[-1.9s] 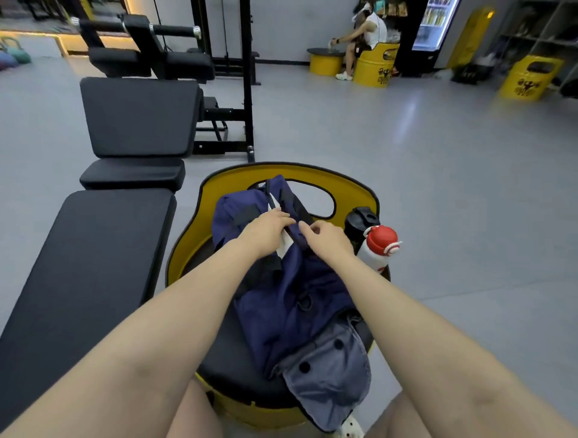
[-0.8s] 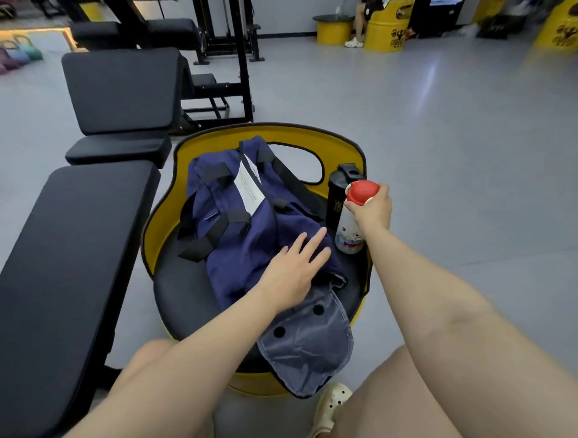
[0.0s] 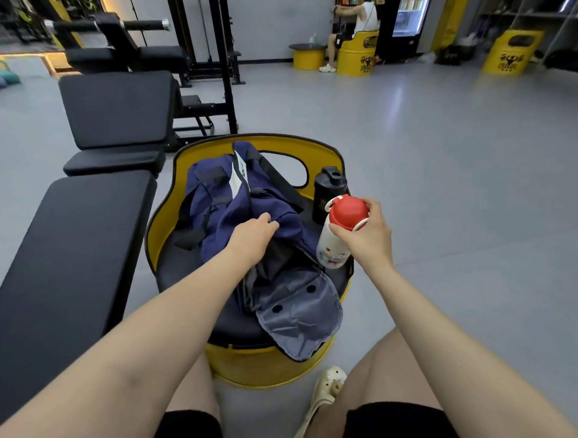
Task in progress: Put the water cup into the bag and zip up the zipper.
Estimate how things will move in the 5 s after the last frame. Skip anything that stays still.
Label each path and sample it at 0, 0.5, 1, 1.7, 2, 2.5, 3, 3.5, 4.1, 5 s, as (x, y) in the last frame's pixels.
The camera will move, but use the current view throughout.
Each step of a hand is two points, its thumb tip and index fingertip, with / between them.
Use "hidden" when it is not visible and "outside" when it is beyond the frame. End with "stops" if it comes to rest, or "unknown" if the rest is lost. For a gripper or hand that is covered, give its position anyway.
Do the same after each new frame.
navy duffel bag: (248, 217) (246, 220) (244, 213) (246, 203) (246, 202) (249, 204) stops
white bottle with red lid: (340, 235) (303, 252) (295, 248) (285, 242) (289, 238) (293, 242) (301, 237) (297, 239) stops
left hand: (261, 232)/(271, 222) (271, 245)/(283, 230) (277, 227)/(280, 224) (285, 207)/(287, 204) (287, 210)/(292, 208) (290, 216)/(293, 213) (297, 218)/(305, 213) (277, 233)/(299, 212) (265, 230)/(292, 206) (274, 236)/(294, 213)
right hand: (330, 222)/(358, 198) (296, 250)/(324, 220) (288, 259)/(309, 223) (277, 243)/(291, 222) (285, 232)/(305, 226) (286, 249)/(302, 234) (292, 239)/(302, 235) (286, 270)/(285, 252) (296, 267)/(299, 242) (324, 206)/(345, 192)

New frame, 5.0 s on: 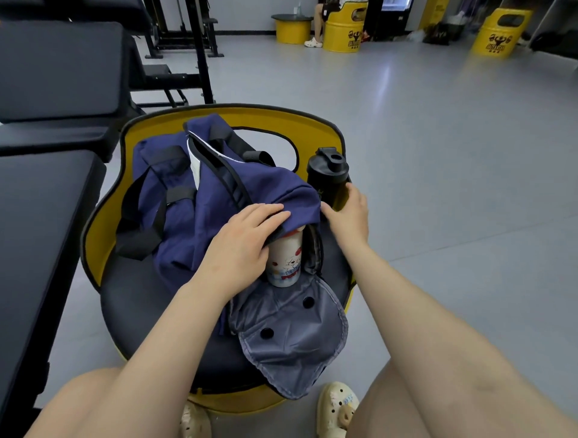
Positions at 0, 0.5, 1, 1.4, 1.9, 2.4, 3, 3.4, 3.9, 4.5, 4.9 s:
navy duffel bag: (224, 200) (226, 194) (225, 198) (218, 205) (216, 218) (216, 210) (209, 210) (207, 212) (212, 209) (207, 205) (217, 212)
black shaker bottle: (327, 177) (321, 168) (327, 174) (349, 206) (349, 275) (280, 290) (248, 290) (249, 285) (260, 279) (241, 309) (241, 309)
left hand: (256, 244)/(283, 211) (260, 241)/(285, 209) (256, 250)/(285, 211) (248, 261)/(269, 225) (223, 288)/(215, 271) (232, 273)/(224, 270) (226, 264)/(213, 269) (229, 265)/(221, 264) (242, 277)/(235, 283) (235, 255)/(244, 229) (213, 215)/(207, 174)
right hand: (322, 199)/(348, 181) (311, 174)/(339, 147) (315, 180)/(341, 158) (339, 200)/(374, 171) (334, 275)/(383, 227) (269, 308)/(303, 259) (244, 289)/(265, 244) (238, 294)/(264, 253) (247, 281)/(256, 256) (254, 257)/(261, 224) (240, 218)/(246, 179)

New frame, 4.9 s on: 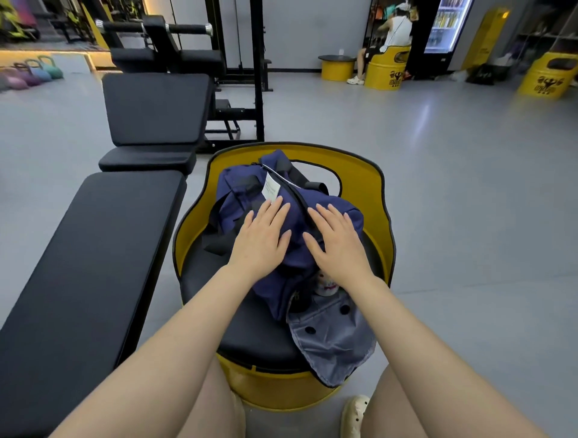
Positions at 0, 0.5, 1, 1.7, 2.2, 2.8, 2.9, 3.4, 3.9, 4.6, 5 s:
navy duffel bag: (289, 226) (284, 231) (298, 243) (294, 240) (285, 233) (286, 233) (287, 233) (292, 236) (291, 236) (289, 234) (287, 228)
left hand: (287, 228)/(284, 199) (258, 187)/(251, 170) (244, 161)/(241, 159) (259, 161)/(255, 161) (238, 139)/(237, 138) (249, 157)/(241, 158) (247, 156)/(242, 156) (237, 157)/(231, 157) (261, 160)/(252, 166) (274, 162)/(263, 180) (258, 170)/(263, 181)
right hand: (306, 232)/(312, 204) (280, 167)/(284, 149) (254, 146)/(262, 140) (267, 158)/(263, 155) (253, 151)/(251, 146) (253, 152)/(254, 154) (254, 152)/(253, 154) (257, 154)/(256, 158) (261, 156)/(260, 159) (277, 166)/(274, 169) (292, 173)/(290, 176)

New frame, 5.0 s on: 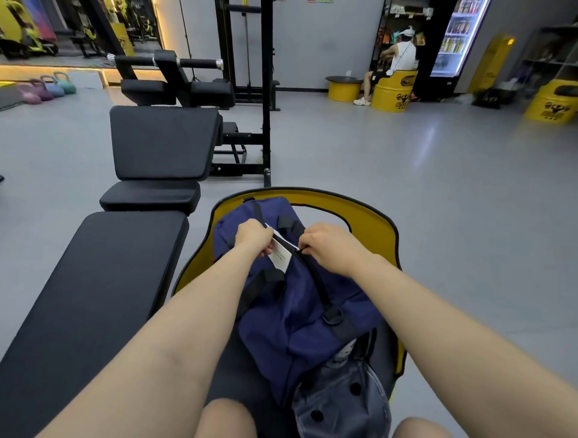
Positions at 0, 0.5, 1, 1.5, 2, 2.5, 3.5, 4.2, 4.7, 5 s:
navy duffel bag: (294, 289) (288, 292) (288, 295) (290, 296) (293, 310) (297, 304) (294, 306) (292, 295) stops
left hand: (265, 232)/(270, 243) (295, 262)/(300, 277) (297, 267)/(298, 284) (333, 339)/(330, 328) outside/(349, 430) outside (365, 417)/(361, 392) (357, 343)/(365, 305) (339, 348)/(348, 310) (343, 343)/(358, 303)
right hand: (303, 245)/(300, 246) (328, 275)/(322, 274) (352, 317)/(344, 313) (375, 365)/(363, 334) outside/(368, 430) outside (382, 396)/(371, 376) (364, 346)/(362, 340) (358, 336)/(366, 304) (363, 328)/(367, 303)

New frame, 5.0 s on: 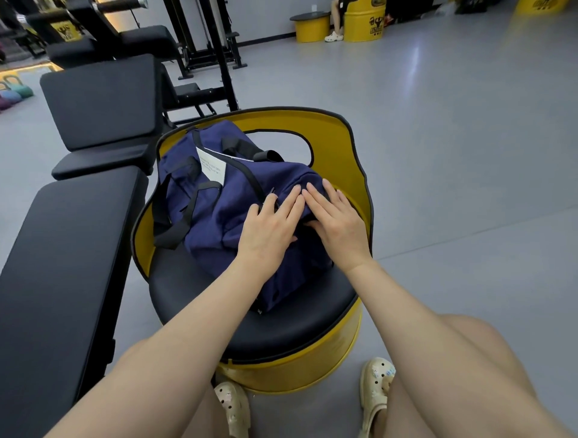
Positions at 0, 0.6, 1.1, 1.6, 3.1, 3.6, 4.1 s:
left hand: (293, 237)/(298, 190) (296, 229)/(310, 190) (292, 229)/(312, 190) (294, 231)/(311, 187) (306, 219)/(311, 232) (295, 215)/(295, 234) (263, 248)/(270, 268)
right hand: (312, 219)/(308, 189) (340, 232)/(341, 214) (330, 264)/(331, 255) (336, 245)/(332, 253) (316, 224)/(319, 213) (320, 208)/(323, 211) (277, 227)/(288, 252)

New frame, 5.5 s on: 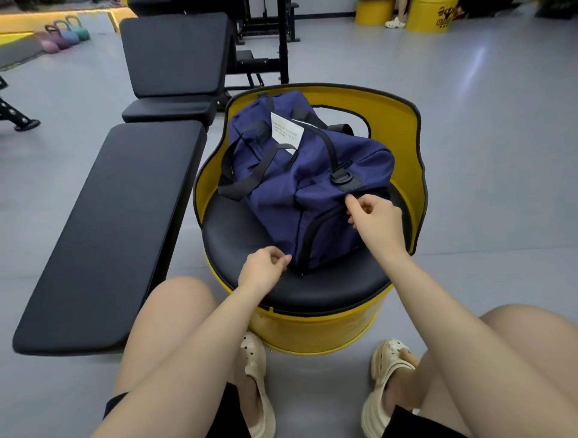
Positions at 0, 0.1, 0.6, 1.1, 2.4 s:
navy duffel bag: (305, 176) (305, 175) (303, 171) (307, 177) (290, 206)
left hand: (289, 254)/(287, 261) (283, 234)/(279, 241) (267, 144)/(273, 126) (275, 136)/(282, 137) (276, 171)/(270, 146)
right hand: (350, 194)/(348, 216) (350, 188)/(351, 202) (294, 143)/(327, 127) (309, 140)/(314, 142) (298, 179)/(312, 148)

